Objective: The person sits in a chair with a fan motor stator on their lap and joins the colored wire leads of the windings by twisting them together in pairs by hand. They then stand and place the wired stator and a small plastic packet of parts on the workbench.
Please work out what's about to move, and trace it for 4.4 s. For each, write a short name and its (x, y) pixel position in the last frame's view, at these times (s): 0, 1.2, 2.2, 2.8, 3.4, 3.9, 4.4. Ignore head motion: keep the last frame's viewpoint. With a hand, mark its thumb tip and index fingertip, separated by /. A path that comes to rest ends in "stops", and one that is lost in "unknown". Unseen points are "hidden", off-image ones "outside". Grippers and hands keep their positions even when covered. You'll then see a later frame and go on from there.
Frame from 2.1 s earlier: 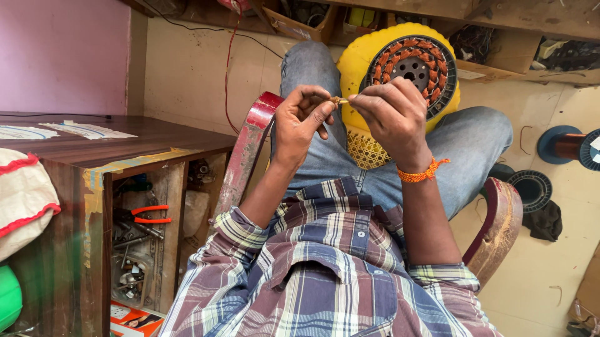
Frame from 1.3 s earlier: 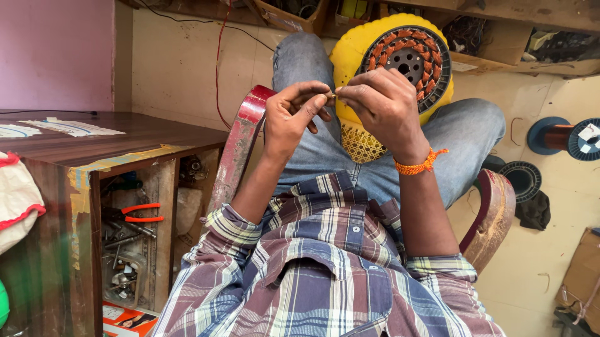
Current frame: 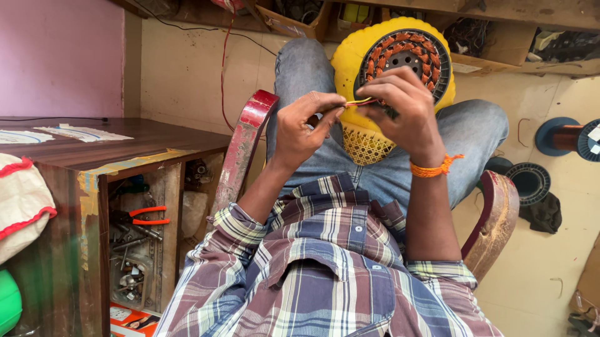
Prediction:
colored wire leads with brown sleeve: (354, 102) (353, 96) (353, 83) (360, 84) (352, 93) (370, 98) (376, 95)
left hand: (339, 110)/(339, 99) (333, 97)/(334, 87) (333, 87)/(322, 57) (349, 77)/(343, 71) (316, 89)/(313, 72) (356, 104)/(361, 84) (364, 99)/(368, 88)
right hand: (359, 107)/(364, 94) (367, 100)/(375, 87) (371, 90)/(374, 77) (370, 92)/(374, 80) (365, 105)/(374, 91) (393, 107)/(402, 91) (394, 98)/(398, 90)

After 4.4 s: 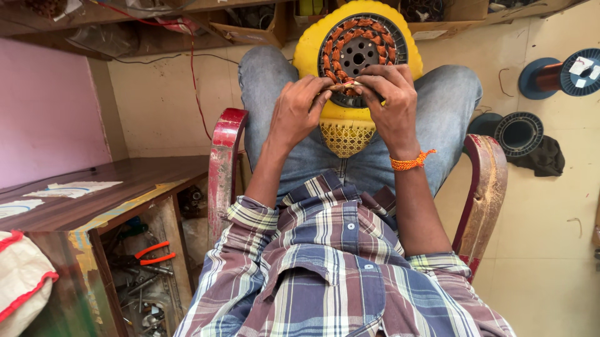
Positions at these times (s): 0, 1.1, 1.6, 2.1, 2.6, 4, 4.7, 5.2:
left hand: (329, 94)/(330, 83) (341, 95)/(341, 73) (341, 88)/(341, 78) (344, 87)/(346, 82) (343, 88)/(339, 91) (346, 92)/(347, 81) (332, 96)/(332, 90) (327, 101)/(325, 98)
right hand: (358, 86)/(359, 77) (358, 90)/(359, 79) (356, 88)/(359, 79) (355, 90)/(359, 81) (354, 93)/(359, 80) (351, 92)/(360, 87) (415, 82)/(423, 42) (419, 80)/(424, 42)

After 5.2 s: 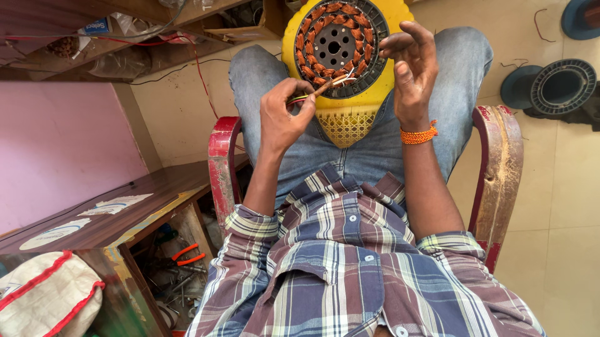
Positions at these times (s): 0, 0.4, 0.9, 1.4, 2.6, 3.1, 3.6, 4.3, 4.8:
colored wire leads with brown sleeve: (322, 88) (322, 87) (327, 84) (336, 79) (328, 83) (326, 85) (333, 81) (327, 83) (333, 83)
left hand: (310, 96)/(309, 93) (314, 92)/(315, 83) (324, 88)/(319, 74) (331, 82)/(329, 72) (322, 90)/(319, 82) (328, 91)/(320, 78) (332, 82)/(328, 73) (320, 87)/(317, 80) (327, 89)/(327, 76)
right hand: (398, 61)/(403, 15) (391, 58)/(386, 29) (384, 61)/(373, 43) (379, 64)/(369, 47) (345, 79)/(348, 65) (342, 82)/(341, 70) (344, 79)/(347, 70) (350, 72)/(348, 61) (345, 78)/(344, 69)

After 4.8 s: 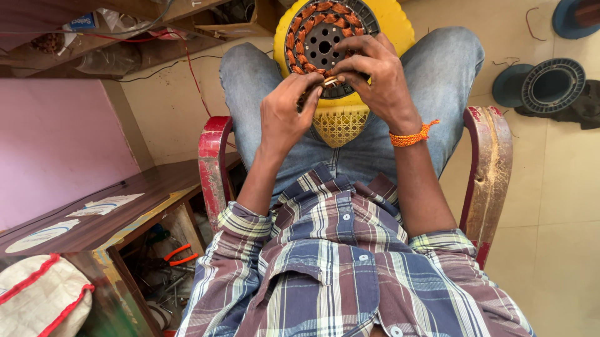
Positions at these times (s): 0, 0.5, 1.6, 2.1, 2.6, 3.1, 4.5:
left hand: (319, 89)/(318, 76) (317, 85)/(309, 73) (316, 97)/(307, 85) (310, 86)/(308, 82) (313, 88)/(311, 80) (317, 90)/(315, 80) (321, 96)/(310, 76)

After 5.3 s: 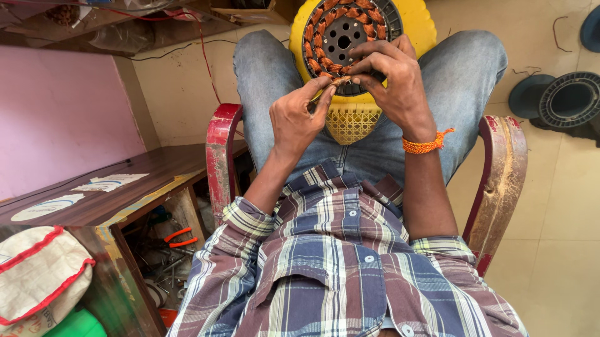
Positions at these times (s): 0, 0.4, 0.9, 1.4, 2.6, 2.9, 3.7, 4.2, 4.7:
colored wire leads with brown sleeve: (337, 82) (341, 80) (346, 79) (334, 85) (347, 76) (348, 77) (348, 76) (350, 71) (345, 73)
left hand: (332, 88)/(328, 76) (342, 85)/(336, 71) (349, 85)/(339, 69) (326, 95)/(319, 90) (343, 82)/(339, 69) (343, 84)/(342, 70) (341, 83)/(340, 64) (346, 74)/(341, 63) (338, 79)/(334, 63)
right hand: (354, 80)/(353, 69) (355, 79)/(352, 67) (355, 78)/(353, 68) (360, 73)/(355, 65) (359, 71)/(356, 63) (359, 69)/(356, 63) (362, 67)/(359, 61) (364, 62)/(362, 57) (372, 71)/(373, 61)

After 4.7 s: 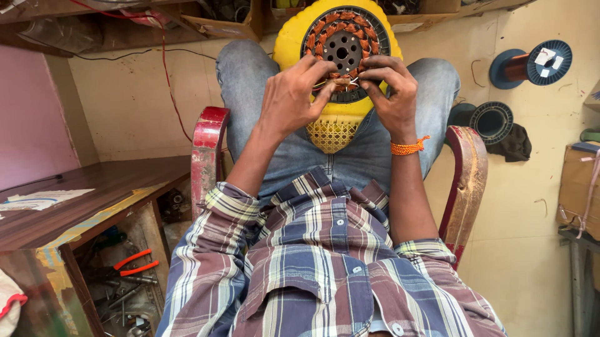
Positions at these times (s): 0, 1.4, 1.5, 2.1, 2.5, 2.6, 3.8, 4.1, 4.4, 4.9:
colored wire leads with brown sleeve: (339, 82) (323, 73) (326, 73) (332, 73) (332, 74) (333, 74) (318, 74) stops
left hand: (334, 87)/(332, 72) (332, 81)/(325, 55) (337, 83)/(332, 56) (333, 78)/(333, 56) (332, 78)/(339, 33) (331, 78)/(335, 27) (285, 80)/(286, 59) (271, 69)/(267, 45) (268, 101)/(269, 79) (236, 75)/(236, 67)
right hand: (361, 83)/(363, 73) (345, 81)/(346, 71) (346, 81)/(347, 71) (346, 81)/(349, 71) (348, 82)/(349, 71) (347, 82)/(350, 71) (487, 160)/(487, 160) (474, 158)/(476, 152) (471, 155)/(470, 141) (483, 150)/(477, 139)

